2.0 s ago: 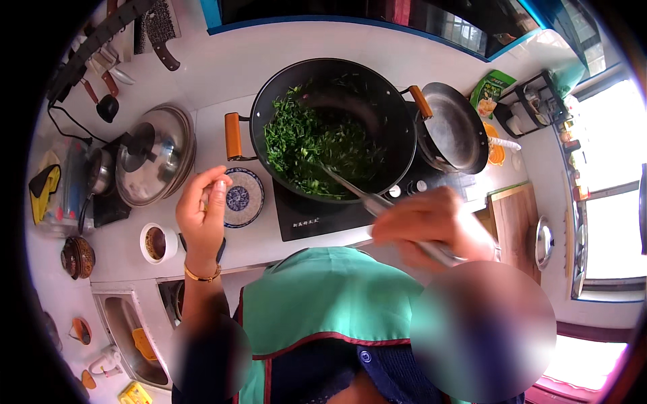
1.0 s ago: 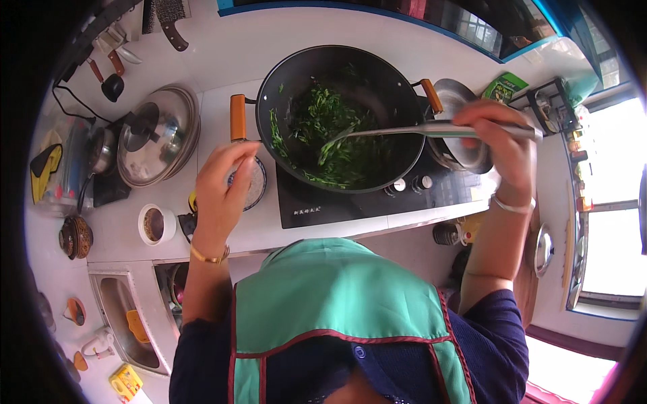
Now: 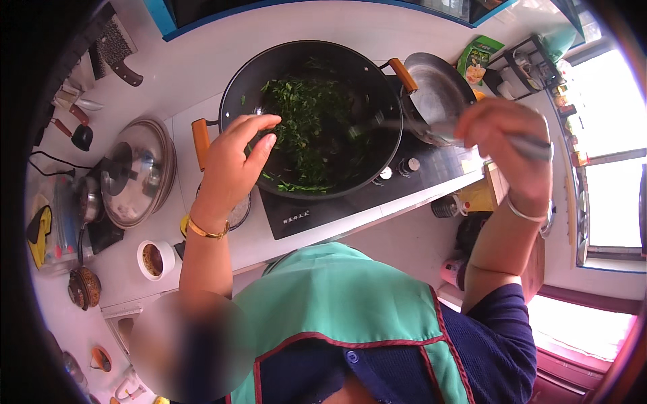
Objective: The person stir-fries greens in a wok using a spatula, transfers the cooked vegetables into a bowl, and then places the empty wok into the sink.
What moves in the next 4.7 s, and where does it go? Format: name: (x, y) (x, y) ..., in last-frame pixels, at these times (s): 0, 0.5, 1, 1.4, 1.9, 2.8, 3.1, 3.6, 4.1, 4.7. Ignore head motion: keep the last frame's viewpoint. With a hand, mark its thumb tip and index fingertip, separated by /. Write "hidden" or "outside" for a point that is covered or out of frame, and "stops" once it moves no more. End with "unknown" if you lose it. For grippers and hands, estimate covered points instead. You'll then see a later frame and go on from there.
metal slotted spatula: (435, 129) (349, 54) (362, 68) (396, 133) (364, 116) (403, 117) (340, 123) (349, 154) (345, 179) (345, 179)
chopped leafy greens: (306, 126) (311, 121) (308, 147) (297, 154) (295, 132) (291, 133) (292, 143) (306, 141) (277, 128) (277, 128)
left hand: (270, 136)/(275, 119) (282, 146)/(288, 129) (261, 161)/(265, 144) (249, 164)/(253, 148) (243, 170)/(247, 153) (249, 169)/(252, 155) (247, 167)/(250, 153) (266, 163)/(270, 150) (332, 173)/(337, 160) (148, 267)/(143, 260)
right hand: (462, 128)/(457, 130) (358, 26)/(354, 43) (361, 33)/(369, 49) (413, 82)/(415, 107) (409, 63)/(402, 90) (405, 130)/(401, 124) (386, 147)/(368, 144) (372, 202)/(361, 197) (359, 160)/(348, 134) (176, 252)/(181, 243)

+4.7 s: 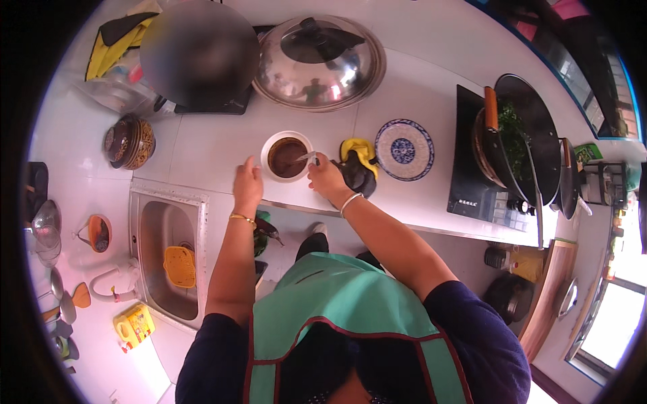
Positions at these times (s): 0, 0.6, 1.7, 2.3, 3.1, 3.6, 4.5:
white ceramic sauce pot with spoon: (288, 158) (364, 213) (576, 273) (579, 218) (579, 198) stops
white ceramic lid: hidden hidden (574, 220) (574, 220) (574, 220) (573, 225) (585, 187)
left hand: (257, 165)/(254, 154) (327, 218)/(325, 195) (569, 263)/(572, 257) (575, 210)/(574, 205) (575, 216)/(575, 215) (575, 208)/(574, 207) (583, 195)/(584, 195)
right hand: (310, 168)/(314, 162) (381, 229)/(391, 213) (569, 283)/(569, 280) (575, 226)/(573, 224) (574, 221)/(576, 219) (573, 227)/(574, 226) (585, 189)/(586, 189)

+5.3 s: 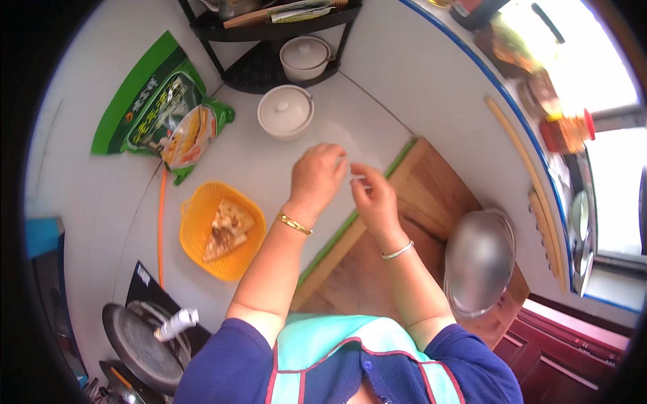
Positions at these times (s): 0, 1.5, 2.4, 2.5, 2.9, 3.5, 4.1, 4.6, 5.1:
white ceramic sauce pot with spoon: (286, 115) (286, 115) (286, 115) (286, 115) (286, 115) (286, 115) (285, 108) (333, 94) (332, 95)
white ceramic lid: (284, 108) (284, 108) (284, 108) (284, 108) (284, 108) (284, 108) (286, 103) (333, 87) (333, 89)
black and yellow cloth: hidden outside outside outside (323, 386) (325, 221) (340, 136) (331, 179) (264, 167)
left hand: (335, 159)/(334, 153) outside outside outside (309, 388)/(303, 384) (293, 190)/(286, 176) (264, 125)/(263, 115) (311, 104)/(309, 94) (256, 152)/(251, 139)
right hand: (352, 182)/(352, 168) outside outside outside (350, 379)/(345, 379) (315, 203)/(342, 190) (326, 125)/(328, 106) (317, 176)/(331, 153) (237, 175)/(229, 162)

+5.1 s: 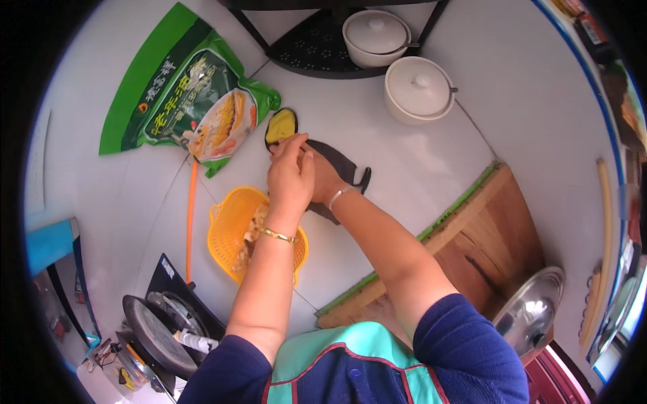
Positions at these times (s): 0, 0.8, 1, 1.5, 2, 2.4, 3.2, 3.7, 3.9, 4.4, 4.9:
black and yellow cloth: (318, 167) (354, 204) (348, 197) (319, 246) (275, 258) (290, 290) (241, 351) (207, 357) (194, 356) (176, 359) (214, 396)
yellow basket with flatbread: (251, 237) (266, 231) (242, 210) (311, 157) (314, 163) stops
left hand: (309, 153)/(305, 135) (256, 266)/(252, 255) (241, 255)/(241, 244) (290, 185)/(292, 178) (264, 297)/(241, 281) (290, 329)/(269, 317) (234, 376)/(220, 370) (208, 379)/(196, 375) (192, 375)/(181, 371) (181, 375)/(173, 374) (218, 403)/outside
right hand: (284, 174)/(276, 155) (320, 200)/(316, 177) (290, 194)/(286, 173) (279, 252)/(274, 237) (249, 274)/(236, 258) (270, 312)/(259, 297) (225, 365)/(216, 358) (202, 370)/(195, 365) (185, 366)/(179, 362) (175, 372)/(171, 370) outside

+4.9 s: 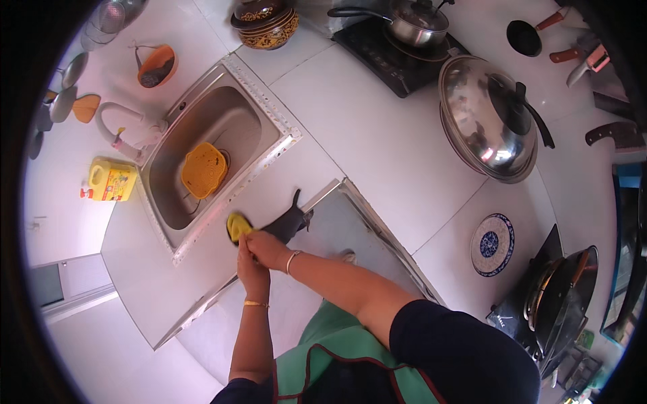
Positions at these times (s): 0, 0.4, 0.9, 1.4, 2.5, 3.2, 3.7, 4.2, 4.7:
metal slotted spatula: (553, 339) (553, 339) (553, 339) (560, 352) (590, 334) (588, 324) (586, 313) (597, 291) (587, 335)
chopped leafy greens: (560, 297) (560, 297) (560, 297) (560, 297) (563, 300) (556, 291) (547, 284) (542, 280) (559, 307)
black and yellow cloth: (271, 228) (365, 166) (429, 191) stops
left hand: (262, 251)/(245, 230) (372, 189)/(377, 159) (523, 285)/(528, 278) (550, 280)/(554, 272) (575, 316)/(579, 316) (572, 302)/(575, 300) (565, 311)/(570, 309) (564, 317)/(568, 314) (571, 312)/(575, 310)
right hand: (247, 245)/(248, 243) (373, 187)/(371, 170) (513, 373)/(516, 372) (535, 381)/(547, 375) (623, 321)/(619, 326) (589, 343)/(590, 339) (589, 338)/(590, 334) (602, 323)/(603, 319) (600, 365)/(600, 360)

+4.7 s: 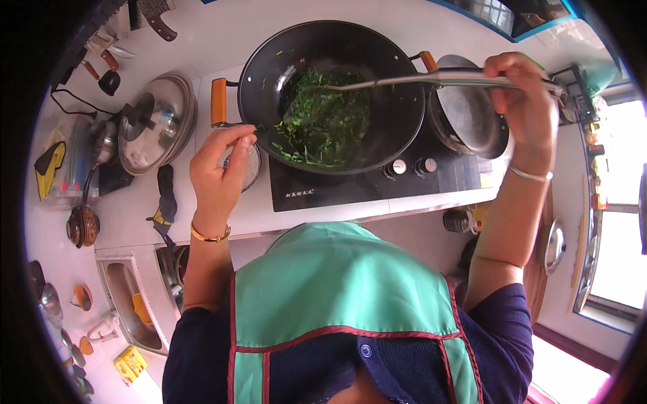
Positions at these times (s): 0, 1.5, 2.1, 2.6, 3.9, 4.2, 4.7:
metal slotted spatula: (420, 79) (434, 80) (429, 114) (399, 155) (389, 69) (402, 99) (377, 161)
chopped leafy greens: (323, 119) (297, 106) (286, 109) (310, 97) (295, 99) (289, 106) (344, 135)
left hand: (246, 139)/(251, 128) (247, 112)/(251, 103) (243, 129)/(247, 120) (254, 128)/(260, 120) (259, 136)/(265, 127) (249, 142)/(255, 133) (294, 151)/(303, 146)
right hand: (517, 71)/(498, 67) (473, 27)/(466, 62) (471, 55)/(466, 88) (459, 116)/(442, 136) (411, 111)/(395, 102) (409, 134)/(394, 129) (359, 225)/(355, 215)

